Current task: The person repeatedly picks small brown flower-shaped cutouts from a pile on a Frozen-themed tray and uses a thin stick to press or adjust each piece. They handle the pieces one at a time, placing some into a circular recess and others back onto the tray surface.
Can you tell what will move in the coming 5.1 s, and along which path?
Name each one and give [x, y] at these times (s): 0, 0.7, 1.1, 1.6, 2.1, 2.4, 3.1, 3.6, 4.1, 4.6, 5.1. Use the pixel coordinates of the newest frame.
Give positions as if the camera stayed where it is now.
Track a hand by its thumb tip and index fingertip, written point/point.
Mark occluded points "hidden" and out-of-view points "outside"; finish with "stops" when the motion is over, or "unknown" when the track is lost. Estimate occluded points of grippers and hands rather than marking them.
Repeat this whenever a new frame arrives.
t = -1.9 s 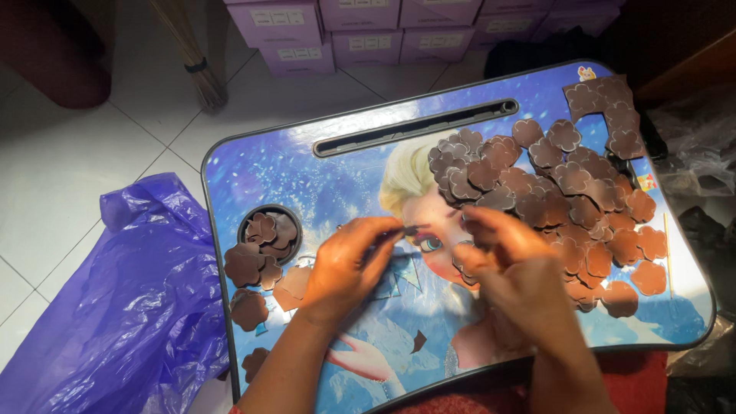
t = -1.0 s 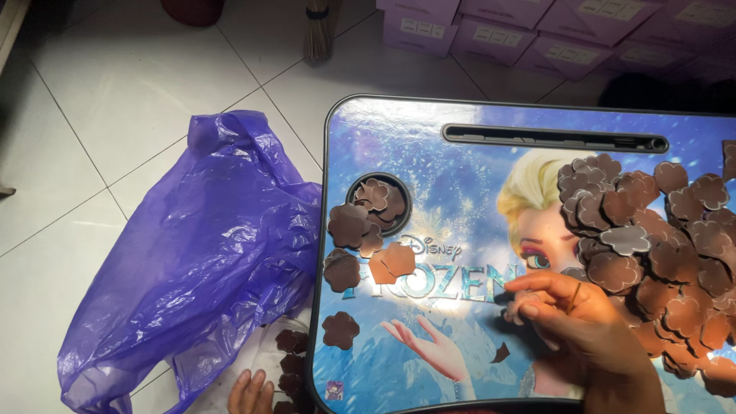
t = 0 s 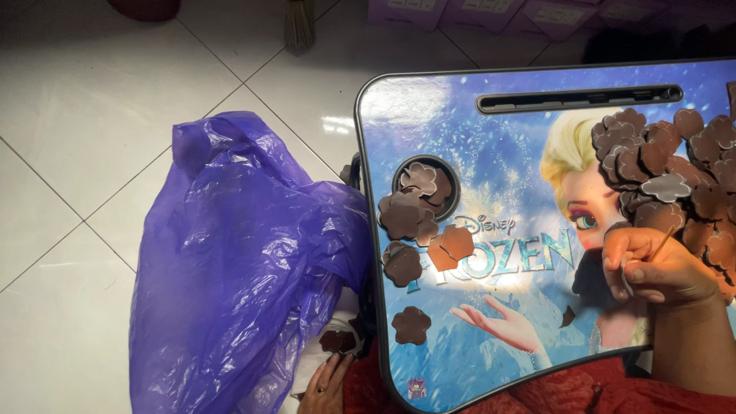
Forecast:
thin wooden stick: [658, 248] [581, 213] hidden hidden hidden hidden hidden hidden hidden [529, 171] [542, 171]
small light brown flower cutout: hidden hidden [505, 177] [510, 179] [510, 183] [509, 182] [506, 183] [507, 185] [508, 187] [511, 187] [521, 176]
left hand: [352, 361]/[355, 348] [368, 346]/[376, 324] [386, 358]/[391, 335] [436, 329]/[435, 305] [487, 319]/[479, 293] [483, 345]/[472, 316] [408, 381]/[382, 357] [414, 385]/[375, 354] outside [404, 230]/[379, 201] [399, 230]/[385, 212]
right hand: [628, 268]/[611, 263] [549, 226]/[537, 234] [498, 186]/[532, 159] [505, 196]/[522, 163] [503, 196]/[517, 168] [502, 199]/[516, 162] [504, 194]/[511, 171] [506, 191]/[512, 174] [500, 200]/[521, 170] [504, 201]/[523, 169] [525, 181]/[535, 160]

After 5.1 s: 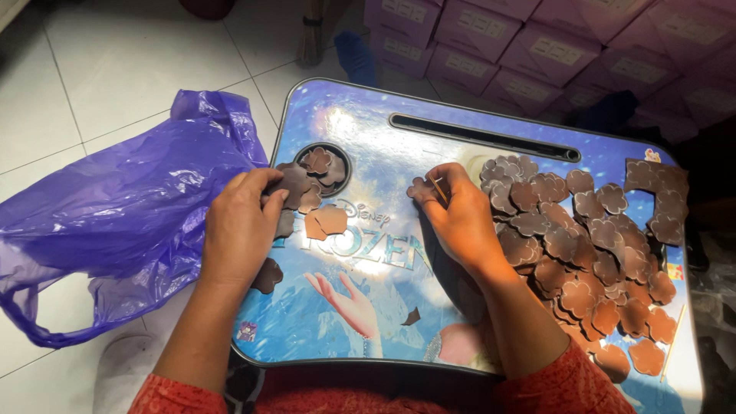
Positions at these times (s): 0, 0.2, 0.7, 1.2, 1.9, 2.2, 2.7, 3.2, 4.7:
thin wooden stick: [438, 190] [475, 184] [481, 189] [463, 196] [456, 196] [455, 193] [449, 190] [449, 192] [463, 195]
small light brown flower cutout: [420, 190] [446, 186] [446, 187] [429, 197] [420, 200] [420, 200] [420, 201] [420, 201] [426, 201]
dark brown flower cutout: [290, 185] [287, 183] [422, 198] [419, 198] [417, 202] [417, 203] hidden hidden [424, 204]
left hand: [283, 190]/[276, 173] [288, 192]/[281, 170] [411, 194]/[413, 175] [413, 213]/[410, 188] [400, 205]/[405, 192] [402, 204]/[408, 191] [402, 204]/[410, 191] [410, 203]/[407, 192] [417, 207]/[417, 192]
right hand: [420, 193]/[436, 180] [448, 184]/[454, 173] [458, 189]/[460, 181] [440, 196]/[445, 183] [429, 198]/[433, 186] [431, 199]/[429, 185] [431, 195]/[427, 182] [428, 194]/[425, 180] [441, 204]/[441, 192]

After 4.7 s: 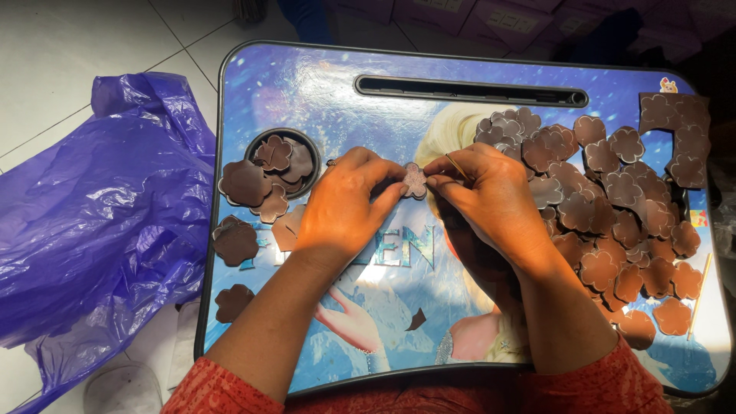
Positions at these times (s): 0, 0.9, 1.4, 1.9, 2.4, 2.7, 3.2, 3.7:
thin wooden stick: [457, 167] [465, 164] [484, 145] [460, 169] [451, 170] [456, 169] [456, 172] [457, 175]
small light brown flower cutout: [414, 181] [407, 161] [444, 147] [413, 185] [410, 188] stops
left hand: [405, 191]/[402, 172] [394, 168]/[399, 157] [396, 189]/[395, 159] [398, 211]/[390, 177] stops
right hand: [432, 181]/[430, 167] [447, 172]/[444, 164] [453, 153]/[439, 135] [428, 184]/[428, 172] [425, 184]/[432, 174] [432, 182]/[430, 169] [428, 198]/[427, 178] [429, 202]/[428, 182]

